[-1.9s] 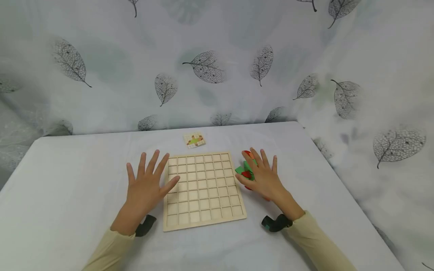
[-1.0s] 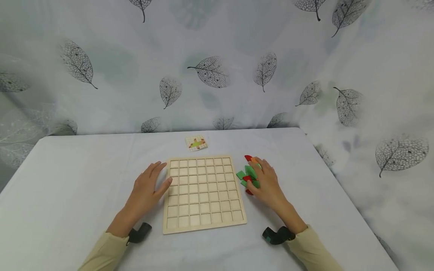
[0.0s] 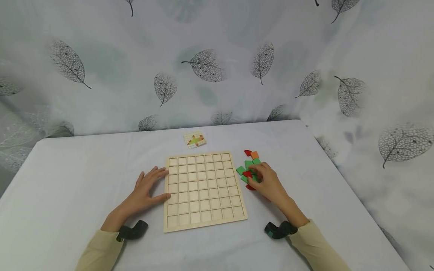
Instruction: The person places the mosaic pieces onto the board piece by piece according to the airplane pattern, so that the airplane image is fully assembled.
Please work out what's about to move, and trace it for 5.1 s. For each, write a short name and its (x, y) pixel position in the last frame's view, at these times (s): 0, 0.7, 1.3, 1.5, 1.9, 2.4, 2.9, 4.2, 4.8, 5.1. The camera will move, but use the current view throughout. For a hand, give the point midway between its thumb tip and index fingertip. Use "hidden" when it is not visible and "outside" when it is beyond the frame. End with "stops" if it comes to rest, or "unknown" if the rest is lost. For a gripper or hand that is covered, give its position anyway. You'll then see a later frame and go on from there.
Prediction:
red quarter-circle mosaic piece: (248, 174) (248, 175) (248, 176) (247, 175) (244, 175) (237, 174) (229, 177) (203, 182) (198, 184) (195, 185)
right hand: (250, 175) (250, 177) (250, 179) (250, 178) (248, 178) (240, 178) (232, 179) (206, 185) (201, 187) (199, 188)

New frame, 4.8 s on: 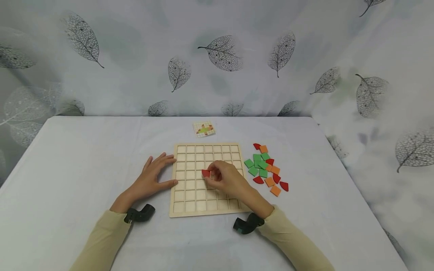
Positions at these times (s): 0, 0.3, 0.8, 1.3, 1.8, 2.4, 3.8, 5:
red quarter-circle mosaic piece: (206, 173) (204, 174) (198, 176) (195, 177) (194, 177) stops
right hand: (209, 176) (207, 177) (201, 180) (198, 180) (197, 180) (196, 180) (193, 177) (193, 178)

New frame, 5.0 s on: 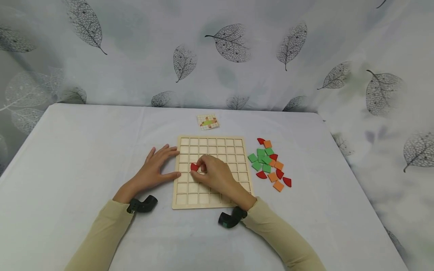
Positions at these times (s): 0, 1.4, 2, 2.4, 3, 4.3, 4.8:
right hand: (196, 170) (194, 169) (195, 168) (196, 168) (201, 169) (220, 170) (231, 171)

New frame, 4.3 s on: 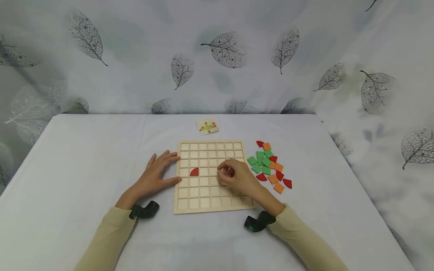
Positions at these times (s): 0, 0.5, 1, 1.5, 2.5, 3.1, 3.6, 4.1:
red quarter-circle mosaic piece: (261, 178) (261, 178) (261, 178) (261, 178) (260, 179) (259, 181) (257, 176) (246, 176)
right hand: (220, 173) (231, 174) (243, 172) (255, 176) (263, 181) (261, 185) (258, 180) (247, 179)

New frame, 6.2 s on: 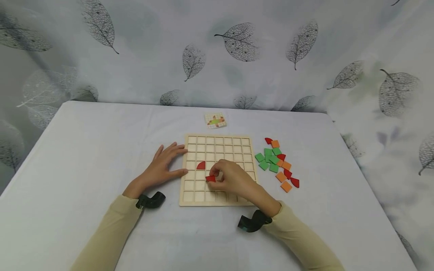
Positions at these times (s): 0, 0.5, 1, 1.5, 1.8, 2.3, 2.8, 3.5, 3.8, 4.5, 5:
red quarter-circle mosaic piece: (211, 178) (205, 179) (197, 175) (192, 177) (192, 176) (192, 176) (193, 177) (193, 176) (192, 176) stops
right hand: (212, 181) (206, 182) (199, 177) (193, 178) (192, 178) (194, 178) (192, 178) stops

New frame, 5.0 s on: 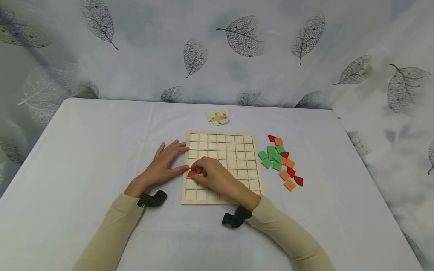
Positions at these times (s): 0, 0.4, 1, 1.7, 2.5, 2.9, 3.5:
right hand: (193, 174) (196, 175) (203, 179) (216, 174) (237, 169) (246, 165) (255, 159)

